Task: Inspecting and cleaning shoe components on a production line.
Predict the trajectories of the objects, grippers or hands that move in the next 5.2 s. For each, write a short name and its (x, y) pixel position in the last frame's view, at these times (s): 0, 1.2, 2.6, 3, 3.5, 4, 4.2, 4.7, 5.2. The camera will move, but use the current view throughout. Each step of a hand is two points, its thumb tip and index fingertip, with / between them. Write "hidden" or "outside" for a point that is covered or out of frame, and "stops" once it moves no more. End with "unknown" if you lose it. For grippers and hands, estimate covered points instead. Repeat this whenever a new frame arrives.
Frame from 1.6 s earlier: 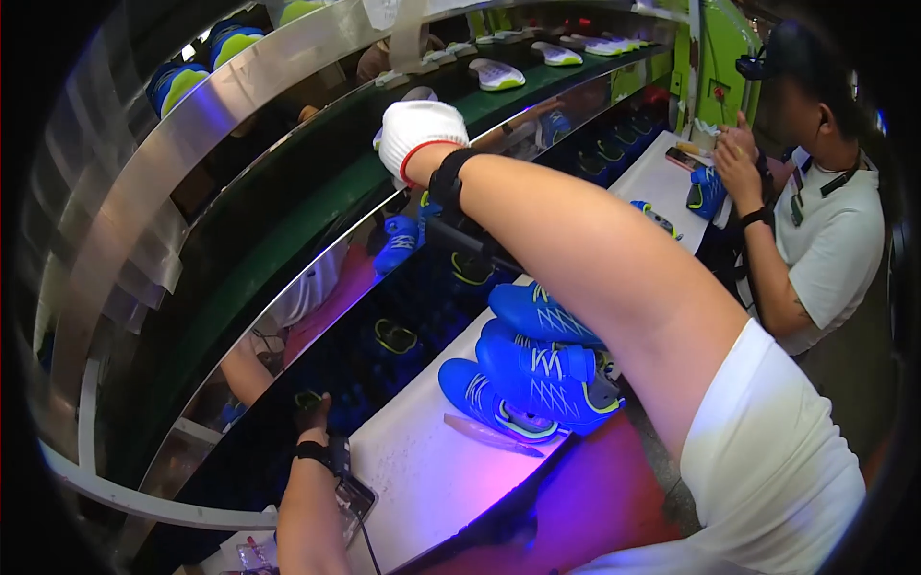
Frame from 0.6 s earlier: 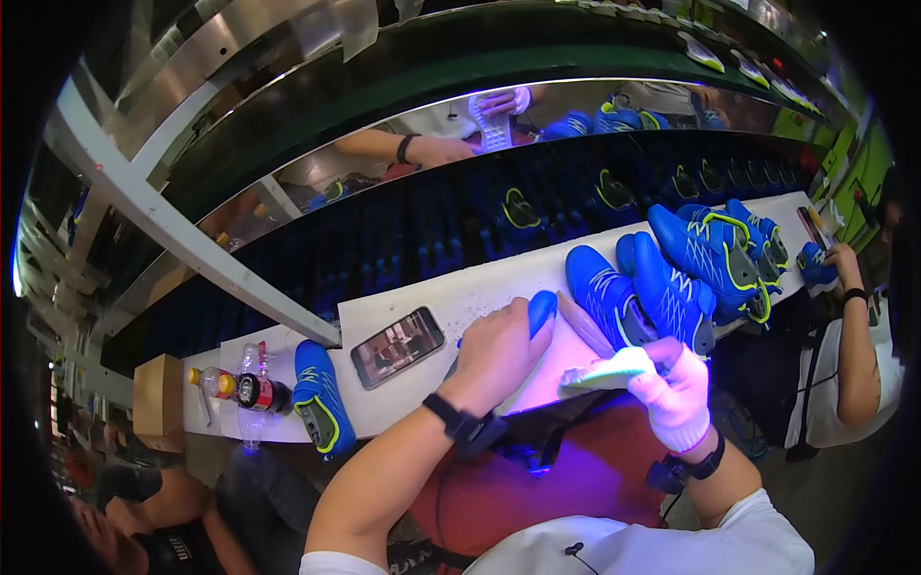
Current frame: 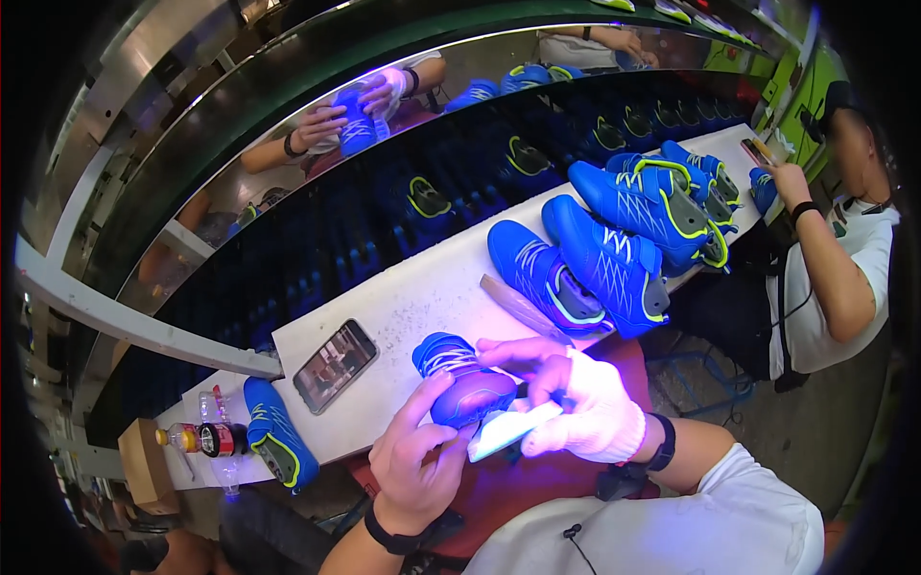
blue sneaker upper: (460, 379) (444, 412) (413, 435) (496, 401) (514, 384) (518, 347) (450, 394) (406, 367) (476, 359)
white and lime shoe sole: (511, 428) (471, 478) (427, 486) (529, 458) (550, 432) (526, 380) (453, 378) (436, 323) (491, 333)
left hand: (476, 424)/(445, 422) (473, 498)/(447, 457) (398, 499)/(368, 443) (507, 446)/(481, 429) (546, 441)/(512, 426) (472, 426)/(454, 361) (426, 427)/(389, 332) (434, 394)/(401, 345) (504, 405)/(444, 326)
right hand: (519, 450)/(541, 413) (469, 494)/(482, 454) (456, 454)/(469, 413) (520, 489)/(498, 422) (550, 460)/(557, 405) (574, 365)/(570, 351) (505, 367)/(498, 315) (442, 260)/(421, 274) (494, 319)/(442, 314)

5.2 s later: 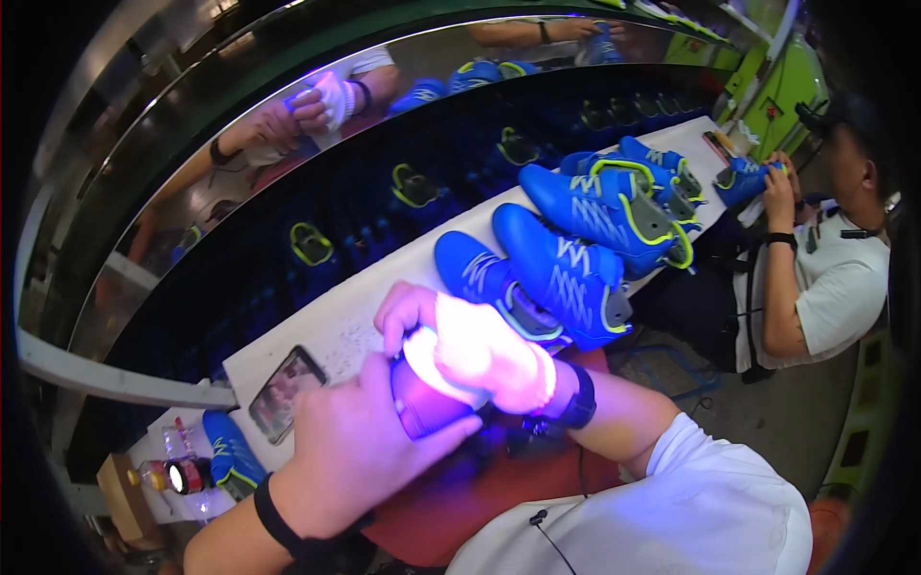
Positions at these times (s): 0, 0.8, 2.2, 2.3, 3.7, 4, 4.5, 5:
blue sneaker upper: (424, 395) (379, 447) hidden hidden hidden hidden hidden hidden
white and lime shoe sole: (439, 367) (424, 470) hidden hidden hidden hidden hidden hidden
blue sneaker upper: (311, 244) (311, 244) (264, 287) (289, 273) (420, 404) (421, 425) (415, 436) (389, 449)
white and lime shoe sole: hidden hidden outside outside (467, 450) (463, 470) (445, 500) (405, 514)
left hand: (460, 434)/(389, 356) (382, 493)/(329, 447) (267, 291)/(260, 291) (273, 286)/(270, 287) (436, 451)/(409, 450) (456, 498)/(417, 487) (436, 521)/(401, 473) (424, 523)/(380, 492)
right hand: (436, 364)/(383, 351) (457, 426)/(414, 392) outside (460, 1)/outside (477, 461)/(487, 423) (468, 489)/(485, 451) (451, 513)/(475, 473) (433, 478)/(432, 448)

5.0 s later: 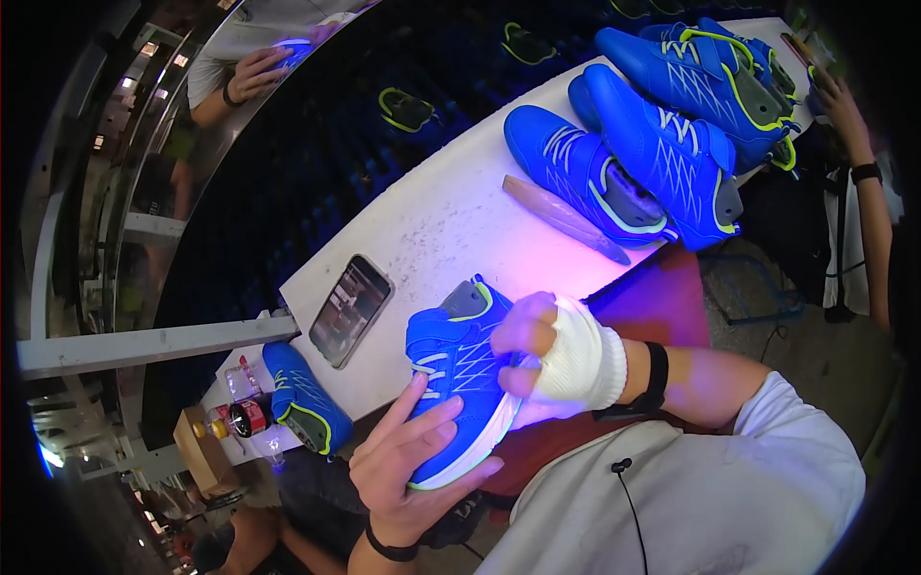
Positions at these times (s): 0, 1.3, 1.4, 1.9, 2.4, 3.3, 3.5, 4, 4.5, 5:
blue sneaker upper: (458, 377) (550, 327) (544, 321) (556, 258) (412, 307) (527, 339) (455, 364) hidden hidden hidden
white and lime shoe sole: (475, 448) (611, 395) (614, 382) (571, 309) (472, 251) (546, 299) (518, 386) outside hidden hidden
blue sneaker upper: (406, 109) (406, 109) (406, 109) (406, 109) (406, 109) (406, 109) (406, 109) (406, 109) (406, 109) (365, 138)
left hand: (497, 458)/(447, 427) (595, 375)/(551, 369) (600, 371)/(560, 373) (505, 371)/(465, 307) (467, 351)/(410, 263) (568, 367)/(478, 297) (506, 406)/(466, 330) (422, 488)/(323, 448) (350, 214)/(304, 188) (348, 142)/(360, 144)
right hand: (510, 403)/(510, 368) (588, 441)/(573, 360) (604, 429)/(594, 342) (625, 282)/(620, 250) (416, 329)/(387, 275) (531, 297)/(434, 250) (531, 429)/(469, 305) unknown

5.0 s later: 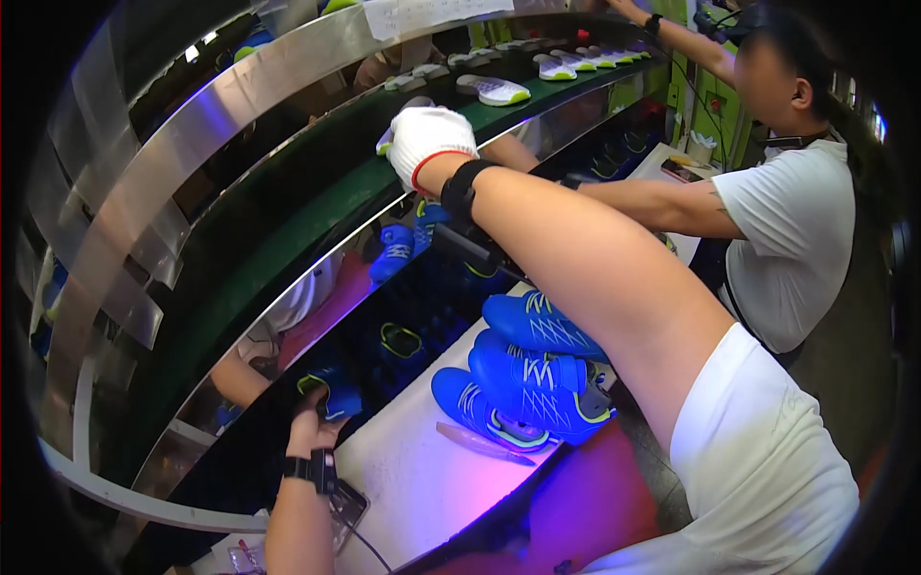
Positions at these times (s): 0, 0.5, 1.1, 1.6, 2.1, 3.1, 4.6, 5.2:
blue sneaker upper: (330, 394) (388, 515) (399, 533) (417, 554) (429, 560) (394, 563) (462, 532) (453, 516)
white and lime shoe sole: (407, 122) (373, 402) (506, 487) (475, 571) outside outside (525, 569) (496, 529)
left hand: (317, 392)/(325, 392) (395, 509)/(374, 487) (449, 529)/(406, 501) outside outside outside (520, 565)/(482, 570) (484, 544)/(458, 536)
right hand: (395, 156)/(397, 146) (468, 455)/(431, 417) (533, 507)/(536, 468) outside/(483, 559) outside/(497, 566) outside/(448, 555) outside/(470, 564) (516, 516)/(500, 491)

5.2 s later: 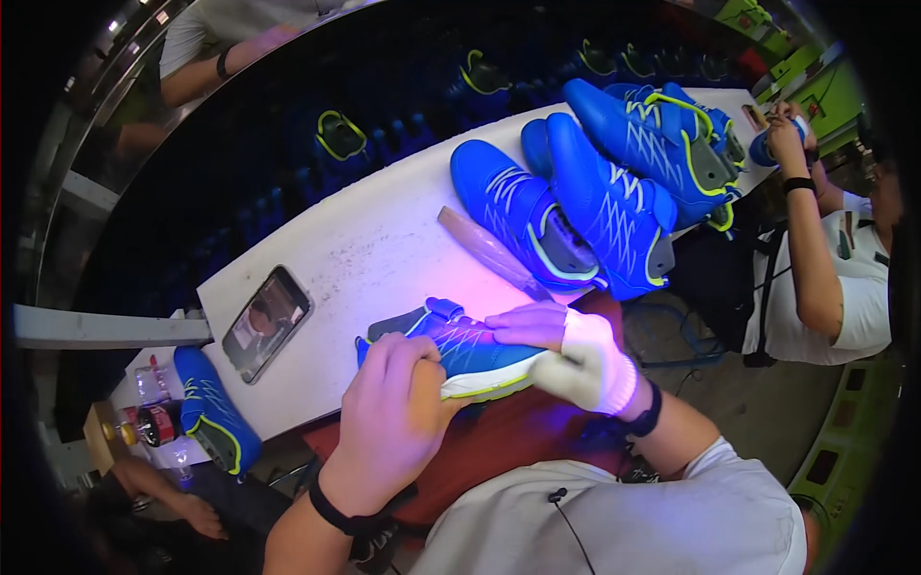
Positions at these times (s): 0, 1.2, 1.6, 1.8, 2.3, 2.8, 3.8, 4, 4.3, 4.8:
blue sneaker upper: (449, 349) (332, 357) (429, 383) (486, 415) (334, 367) hidden hidden hidden hidden hidden
white and lime shoe sole: (486, 382) (331, 327) (434, 366) (518, 386) hidden hidden hidden hidden hidden hidden
blue sneaker upper: (340, 135) (340, 135) (340, 135) (340, 135) (340, 135) (340, 135) (340, 135) (340, 135) (298, 167) (247, 220)
left hand: (460, 400)/(437, 380) (370, 398)/(316, 339) (469, 420)/(379, 343) (491, 435)/(438, 367) (305, 443)/(279, 404) (284, 465)/(187, 377) (240, 420)/(217, 390) (252, 340)/(238, 306) (264, 170)/(257, 177) (227, 211)/(246, 206)
right hand: (520, 373)/(506, 330) (343, 229)/(323, 258) (453, 383)/(348, 291) (511, 428)/(407, 291) (399, 374)/(375, 362) unknown

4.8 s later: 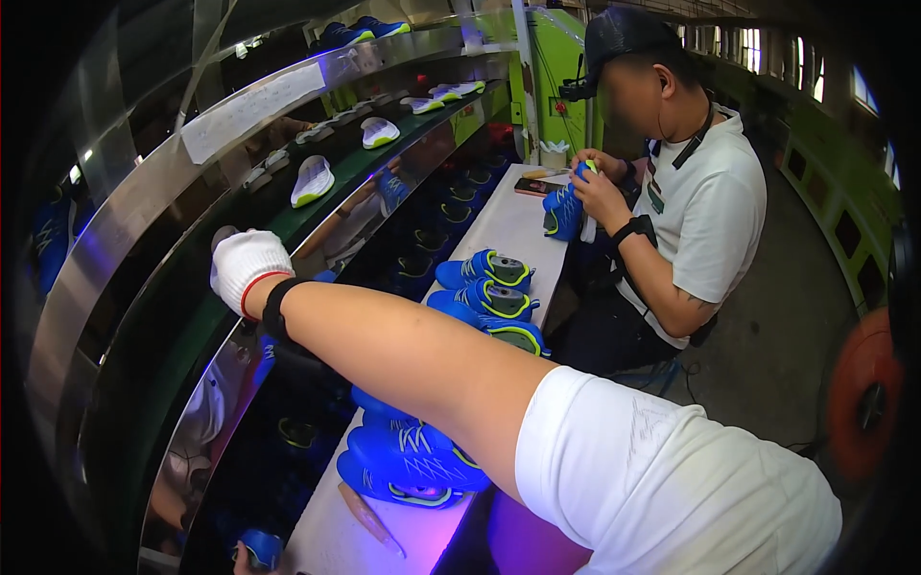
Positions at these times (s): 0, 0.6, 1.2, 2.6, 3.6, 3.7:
blue sneaker upper: (260, 548) outside outside outside outside outside
white and lime shoe sole: (230, 247) outside (432, 559) outside outside outside
left hand: (245, 545)/(255, 536) outside/(332, 574) outside outside outside outside
right hand: (232, 262)/(239, 250) outside outside/(430, 567) outside outside outside

